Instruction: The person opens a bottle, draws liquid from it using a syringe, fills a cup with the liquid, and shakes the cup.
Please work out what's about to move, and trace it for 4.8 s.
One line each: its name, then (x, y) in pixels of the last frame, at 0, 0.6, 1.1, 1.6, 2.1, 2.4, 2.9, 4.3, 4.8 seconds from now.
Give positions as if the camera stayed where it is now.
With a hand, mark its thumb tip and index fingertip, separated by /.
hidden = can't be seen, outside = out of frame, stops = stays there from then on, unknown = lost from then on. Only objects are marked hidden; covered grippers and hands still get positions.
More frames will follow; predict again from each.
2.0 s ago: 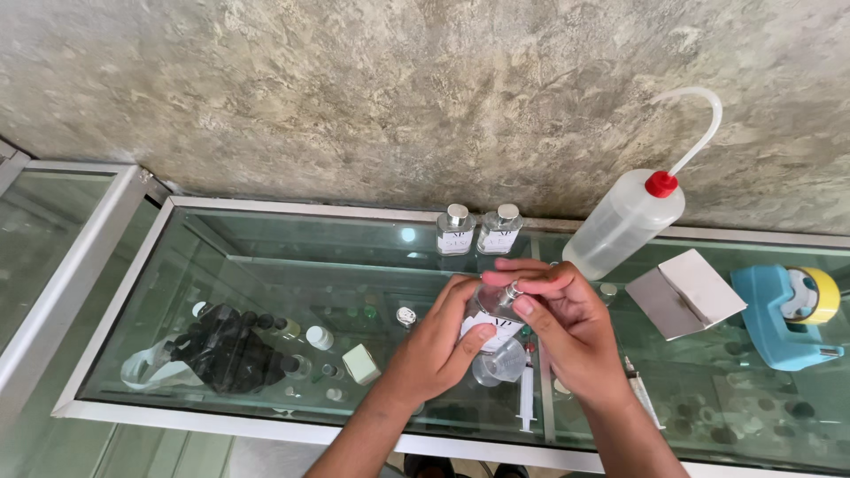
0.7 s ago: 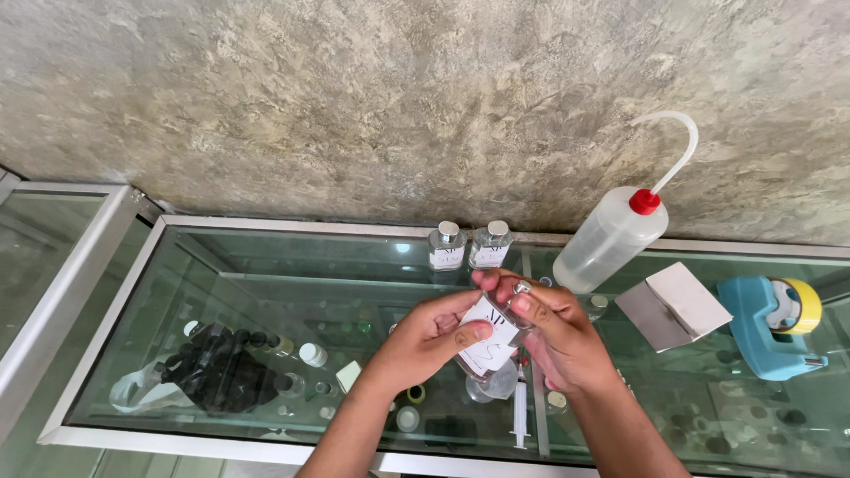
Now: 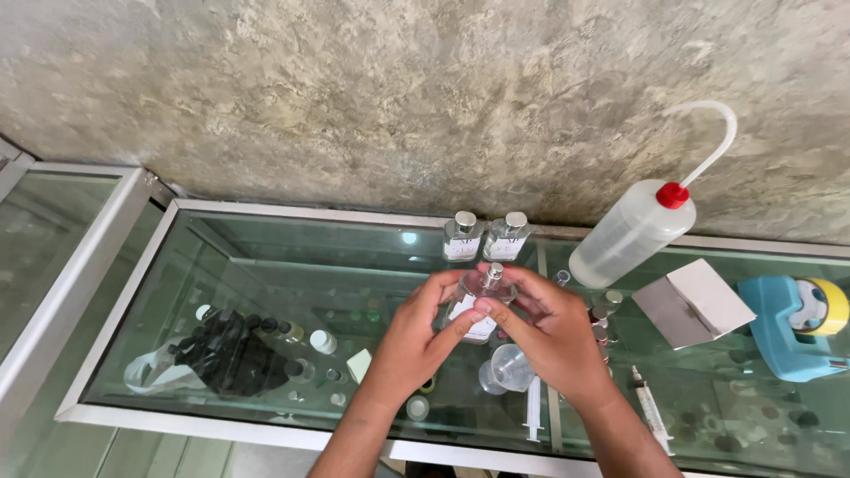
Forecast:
clear glass perfume bottle with white label: (475, 311) (412, 377) (413, 356) (418, 360) (420, 351) (420, 351) (399, 289) (407, 241) (409, 240)
silver perfume cap: hidden (407, 324) (397, 316) (411, 326) (414, 329) (410, 333) (392, 274) (405, 220) (406, 220)
small clear plastic measuring cup: (510, 368) (510, 368) (510, 368) (510, 368) (510, 368) (510, 368) (510, 368) (427, 309) (418, 299)
left hand: (480, 313)/(473, 283) (405, 339)/(421, 314) (403, 325)/(402, 301) (418, 338)/(419, 324) (417, 363)/(424, 318) (406, 354)/(420, 323) (389, 294)/(398, 262) (409, 257)/(386, 213) (412, 263)/(377, 210)
right hand: (482, 304)/(482, 277) (418, 355)/(417, 329) (408, 364)/(427, 325) (412, 367)/(431, 328) (416, 368)/(432, 332) (416, 363)/(429, 328) (425, 441)/(407, 406) (419, 328)/(419, 323) (438, 349)/(454, 301)

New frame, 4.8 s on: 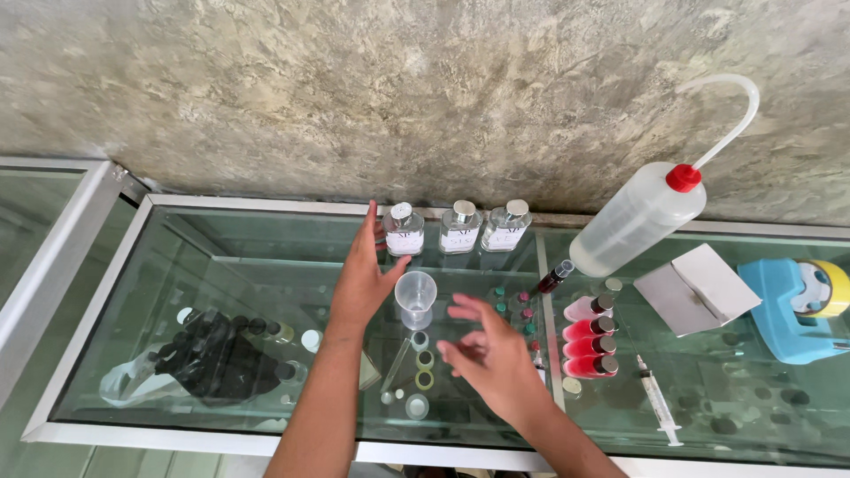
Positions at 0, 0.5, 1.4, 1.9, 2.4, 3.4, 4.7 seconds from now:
clear glass perfume bottle with white label: (505, 231) (505, 231) (505, 231) (519, 253) (514, 285) (502, 357) (496, 358)
silver spray cap with dip tube: (517, 208) (517, 208) (517, 208) hidden hidden (493, 366) (415, 362)
left hand: (409, 258)/(371, 203) (351, 246)/(307, 199) (517, 244)/(517, 187) (512, 237)/(515, 246) (494, 347)/(501, 352) (496, 380)/(491, 354) (410, 380)/(408, 352)
right hand: (442, 349)/(456, 297) (546, 416)/(541, 406) (546, 418)/(543, 403) (547, 418)/(546, 403) (500, 398)/(544, 330) (489, 376)/(497, 337) (525, 467)/(514, 425)

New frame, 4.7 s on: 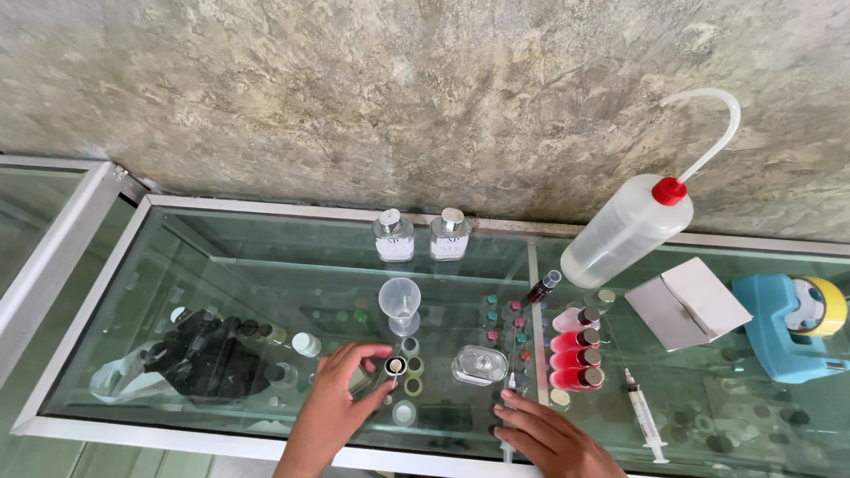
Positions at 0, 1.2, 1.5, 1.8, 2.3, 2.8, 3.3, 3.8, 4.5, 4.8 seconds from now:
clear glass perfume bottle with white label: (479, 365) (479, 366) (470, 380) (463, 386) (466, 386) (469, 384) (471, 383) (473, 384) stops
clear plastic syringe with needle: (511, 394) (567, 291) (547, 280) (536, 278) (525, 272) (487, 307) (488, 304) (493, 302) (505, 309) (501, 307)
left hand: (393, 384)/(392, 356) (478, 382)/(481, 343) (473, 389)/(476, 343) (461, 386)/(462, 342) (464, 388)/(466, 343) (466, 381)/(471, 344) (467, 381)/(472, 350) (472, 381)/(472, 343) (476, 385)/(478, 358) (476, 385)/(479, 361)
right hand: (502, 476)/(495, 434) (606, 272)/(588, 268) (580, 251)/(560, 253) (559, 247)/(546, 251) (541, 240)/(532, 246) (487, 275)/(481, 284) (492, 269)/(485, 283) (503, 271)/(491, 280) (530, 269)/(510, 265) (518, 273)/(495, 268)

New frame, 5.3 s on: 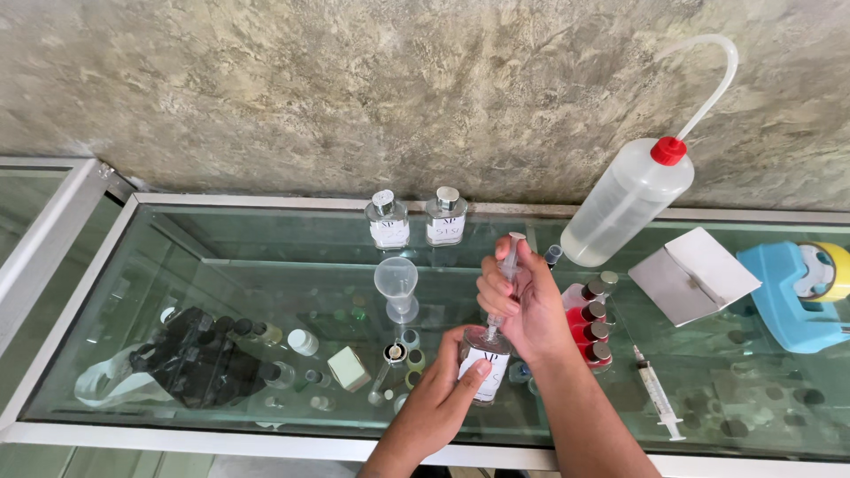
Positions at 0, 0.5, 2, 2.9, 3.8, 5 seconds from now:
clear glass perfume bottle with white label: (483, 364) (485, 363) (499, 347) (498, 348) (489, 367) (492, 364)
clear plastic syringe with needle: (502, 287) (505, 285) (516, 277) (526, 270) (510, 288) (514, 287)
left hand: (482, 360)/(483, 339) (484, 358)/(485, 338) (495, 351)/(498, 321) (498, 347)/(501, 322) (490, 367)/(492, 337) (493, 367)/(496, 336)
right hand: (520, 245)/(502, 259) (522, 245)/(501, 258) (527, 224)/(516, 242) (553, 210)/(534, 234) (524, 224)/(508, 234) (535, 220)/(522, 235)

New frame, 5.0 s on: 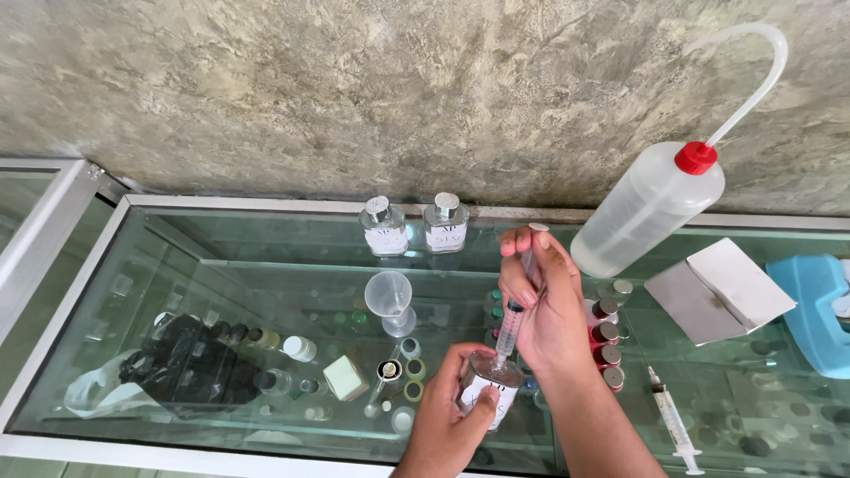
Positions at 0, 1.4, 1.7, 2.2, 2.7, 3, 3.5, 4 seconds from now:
clear glass perfume bottle with white label: (490, 389) (482, 389) (475, 387) (477, 383) (478, 382) (478, 380) (476, 370) (476, 371)
clear plastic syringe with needle: (514, 312) (702, 380) (623, 428) (533, 418) (525, 400) (518, 385) stops
left hand: (492, 392)/(495, 358) (489, 388)/(489, 358) (483, 383)/(479, 353) (485, 382)/(480, 352) (485, 382)/(481, 351) (485, 382)/(480, 347) (486, 382)/(478, 346) (480, 390)/(459, 339)
right hand: (539, 237)/(524, 254) outside/(826, 378) (697, 450)/(686, 466) outside/(540, 452) outside/(517, 466) (533, 472)/(527, 437) (528, 444)/(517, 431) (484, 390)/(491, 335)

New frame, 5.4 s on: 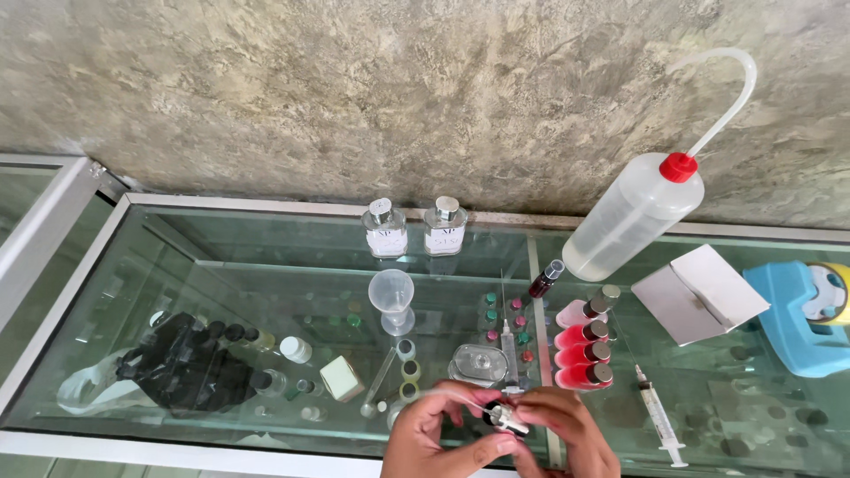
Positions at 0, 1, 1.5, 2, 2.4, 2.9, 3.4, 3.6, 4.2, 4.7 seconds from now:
clear glass perfume bottle with white label: (478, 364) (478, 363) (467, 378) (476, 396) (465, 384) stops
silver spray cap with dip tube: (503, 418) (556, 394) (480, 362) (478, 360) (492, 362) (486, 354) (499, 359) (487, 354) (479, 352) (488, 356)
left hand: (510, 439)/(487, 406) (482, 380)/(482, 340) (479, 388)/(482, 349) (479, 401)/(478, 353) (480, 397)/(485, 361) (479, 393)/(479, 352) stops
right hand: (509, 435)/(514, 411) (571, 410)/(563, 386) (493, 376)/(468, 346) (504, 375)/(477, 367) (472, 385)/(485, 368) (491, 372)/(484, 356) (475, 383)/(498, 367) (495, 367)/(481, 357) (486, 376)/(471, 353) (502, 374)/(483, 362)

